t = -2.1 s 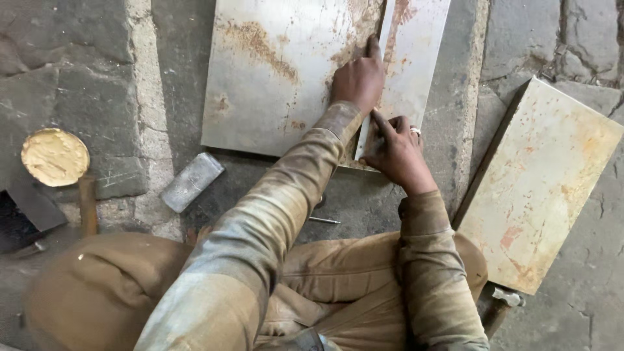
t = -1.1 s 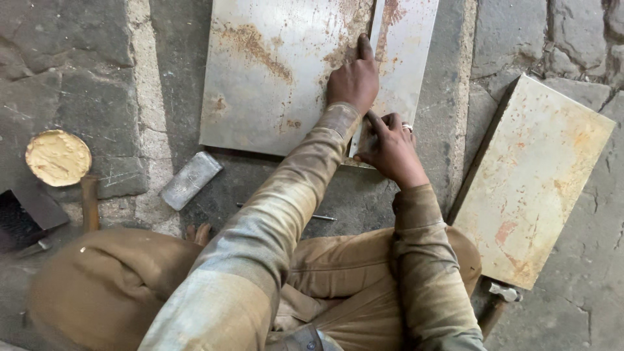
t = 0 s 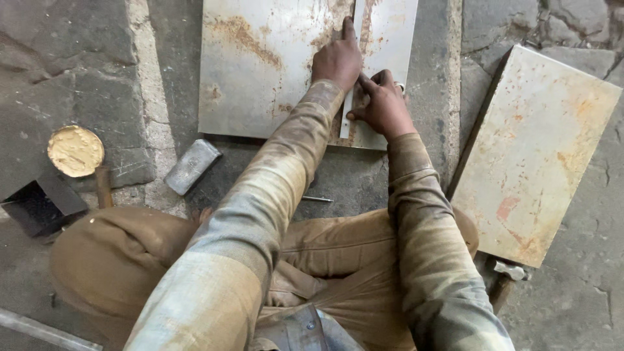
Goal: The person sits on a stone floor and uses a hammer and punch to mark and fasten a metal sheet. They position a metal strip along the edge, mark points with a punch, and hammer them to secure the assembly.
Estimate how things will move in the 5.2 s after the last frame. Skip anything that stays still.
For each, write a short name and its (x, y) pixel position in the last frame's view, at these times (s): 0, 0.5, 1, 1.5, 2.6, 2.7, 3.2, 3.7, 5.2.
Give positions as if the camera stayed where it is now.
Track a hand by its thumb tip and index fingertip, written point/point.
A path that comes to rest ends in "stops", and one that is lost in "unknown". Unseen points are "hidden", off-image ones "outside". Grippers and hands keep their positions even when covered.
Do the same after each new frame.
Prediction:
long metal strip with holes: (355, 41) (372, 30) (392, 24) (368, 28) (370, 47) (370, 50) (375, 56) (374, 41) (374, 38)
round tin of yellow paste: (75, 150) (75, 150) (102, 144) (331, 181) (354, 188) stops
left hand: (352, 40)/(344, 9) (68, 129)/(33, 98) (138, 154)/(66, 122) (314, 206)/(335, 148) (368, 78)/(359, 70) (370, 82)/(361, 73) (375, 81)/(362, 91) (372, 78)/(368, 73) (373, 54)/(365, 48)
right hand: (350, 120)/(358, 74) (368, 112)/(372, 67) (389, 110)/(392, 64) (362, 116)/(366, 67) (365, 121)/(370, 77) (366, 123)/(372, 78) (370, 126)/(380, 84) (365, 123)/(378, 89) (361, 186)/(356, 186)

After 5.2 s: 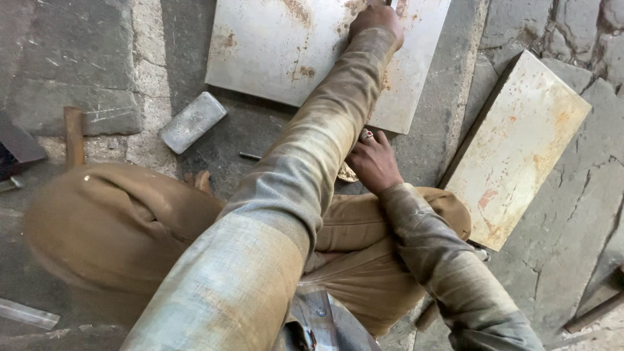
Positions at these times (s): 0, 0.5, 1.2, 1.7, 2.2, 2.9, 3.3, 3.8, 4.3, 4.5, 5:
long metal strip with holes: (390, 5) hidden hidden (382, 31) (383, 7) (382, 12) (382, 13) (386, 1) (385, 4) (385, 1) (375, 12)
small thin marking stick: hidden hidden hidden (393, 87) (379, 91) (366, 99) (365, 99) (399, 42) (387, 12) (386, 11) outside
left hand: (386, 23)/(377, 14) (389, 22)/(380, 14) (392, 22)/(381, 13) (378, 26)/(371, 16) (373, 27)/(366, 21) (373, 28)/(368, 21) (373, 30)/(369, 23) (373, 32)/(367, 29) (369, 33)/(363, 32) (369, 33)/(363, 34) (366, 36)/(355, 39)
right hand: (352, 159)/(347, 158) (376, 148)/(378, 125) (355, 147)/(362, 145) (409, 87)/(405, 85) (392, 91)/(390, 88) (373, 97)/(374, 93) (372, 98)/(371, 91) (414, 44)/(412, 39) (396, 7)/(398, 5) (395, 4)/(398, 1) (390, 11)/(390, 8)

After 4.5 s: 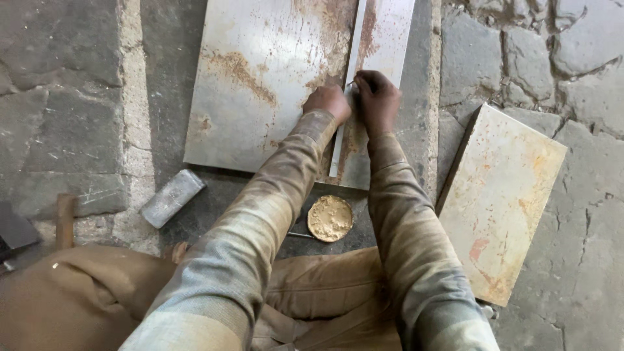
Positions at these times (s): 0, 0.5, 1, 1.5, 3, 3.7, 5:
long metal strip with holes: (351, 74) (345, 83) (351, 83) (351, 84) (353, 85) (352, 84) outside
small thin marking stick: (351, 84) (362, 32) outside outside outside outside (358, 222)
left hand: (340, 101)/(337, 102) (338, 104)/(330, 107) (340, 108)/(335, 105) (339, 112)/(336, 115) (338, 116)/(337, 121) (340, 115)/(337, 120) (46, 98)/(38, 104)
right hand: (358, 78)/(360, 75) (354, 84)/(354, 81) outside outside outside outside (379, 196)/(382, 196)

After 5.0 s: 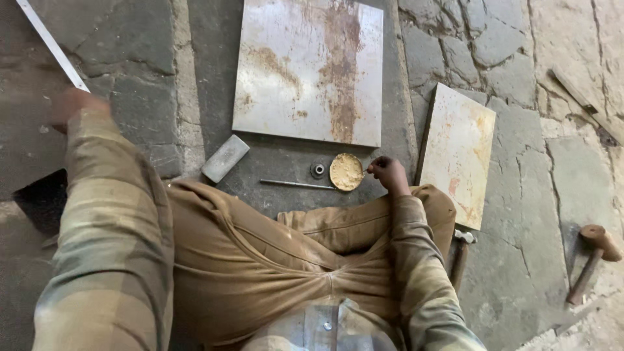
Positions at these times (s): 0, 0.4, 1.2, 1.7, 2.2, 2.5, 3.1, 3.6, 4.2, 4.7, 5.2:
large rusty square metal sheet: (312, 70) (312, 70) (306, 27) (308, 23) (302, 26) (293, 46) (295, 58) (301, 55) stops
long metal strip with holes: (54, 49) (63, 57) (85, 83) stops
gray rectangular metal block: (225, 158) (225, 158) (225, 158) (244, 146) (339, 112) (331, 126) stops
long thin steel punch: (296, 184) (296, 184) (296, 184) (296, 184) (296, 184) (296, 184) (296, 184) (283, 182) (348, 156) (298, 85) (296, 89)
ball-peen hammer with wooden handle: (459, 263) (459, 263) (459, 263) (459, 263) (459, 263) (459, 263) (459, 263) (459, 263) (459, 263) (459, 263) (451, 281)
left hand: (89, 96)/(79, 103) (109, 58)/(88, 63) (213, 33)/(214, 43) (221, 27)/(223, 36) (207, 35)/(207, 43) (204, 73)/(194, 81) (200, 95)/(178, 96) (254, 171)/(250, 171) (329, 166)/(329, 167) (285, 81)/(280, 79) (287, 86)/(285, 87)
right hand: (370, 166)/(372, 167) (379, 154)/(387, 144) (367, 137)/(377, 119) (250, 156)/(241, 137) (346, 116)/(352, 106) (377, 121)/(363, 118) (350, 132)/(346, 131) (313, 177)/(311, 161) (317, 177)/(310, 184) (424, 262)/(428, 243) (437, 289)/(446, 289)

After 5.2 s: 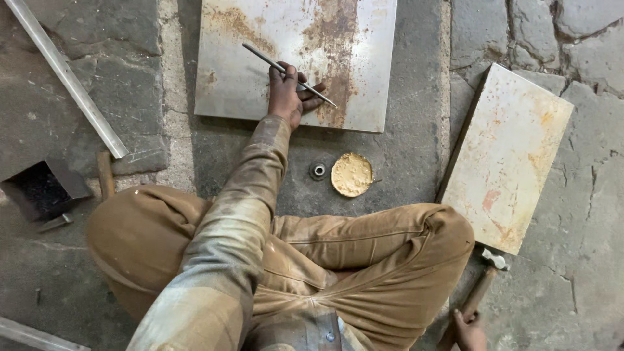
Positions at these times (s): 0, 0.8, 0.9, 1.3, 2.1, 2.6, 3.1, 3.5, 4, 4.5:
large rusty square metal sheet: (294, 47) (294, 47) (294, 47) (294, 47) (294, 47) (294, 47) (294, 47) (299, 21) outside (291, 40)
gray rectangular metal block: (345, 114) (345, 114) (345, 114) (345, 114) (345, 114) (345, 114) (345, 114) (345, 114) (339, 78) hidden
long thin steel punch: (290, 75) (329, 63) (353, 74) (350, 80) (347, 93) (335, 76) (290, 99) (294, 89) (298, 42) (273, 121)
ball-peen hammer with wooden handle: (474, 297) (453, 226) (441, 195) (417, 138) (419, 153) (393, 163) (327, 252) stops
left hand: (291, 66)/(290, 67) (342, 69)/(338, 63) (357, 87)/(349, 79) (357, 90)/(349, 82) (355, 100)/(351, 92) (345, 87)/(346, 77) (290, 124)/(307, 85) (288, 100)/(306, 82) (277, 59)/(299, 34) (275, 134)/(279, 110)
right hand: (455, 304)/(467, 303) (437, 255)/(458, 227) (426, 231)/(460, 190) (412, 176)/(430, 115) (414, 189)/(427, 133) (396, 205)/(410, 157) (333, 226)/(330, 225) (349, 145)/(345, 120) (358, 58)/(350, 61) (357, 120)/(356, 122)

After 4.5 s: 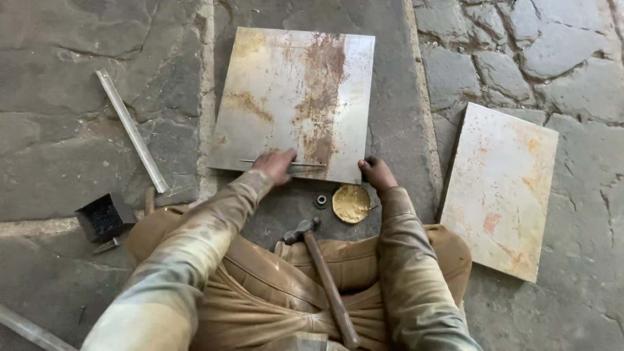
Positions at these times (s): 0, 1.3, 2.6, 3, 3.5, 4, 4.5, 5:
large rusty square metal sheet: (296, 101) (293, 102) (293, 102) (293, 102) (295, 103) (326, 82) (305, 91) (333, 49)
long thin steel punch: (284, 163) (300, 79) (336, 90) (328, 64) (306, 182) (293, 171) (278, 156) (248, 88)
ball-peen hammer with wooden handle: (325, 278) (380, 224) (368, 107) (324, 270) (323, 280) stops
left hand: (287, 176)/(290, 156) (312, 78)/(311, 75) (340, 91)/(339, 92) (322, 71)/(328, 73) (316, 163)/(316, 177) (258, 125)/(266, 135) (281, 132)/(277, 134) (250, 76)/(255, 93)
right hand: (358, 161)/(359, 164) (383, 256)/(397, 232) (394, 155)/(398, 105) (334, 274)/(334, 254) (361, 133)/(360, 138) (239, 98)/(241, 92) (414, 125)/(427, 123) (377, 105)/(373, 104)

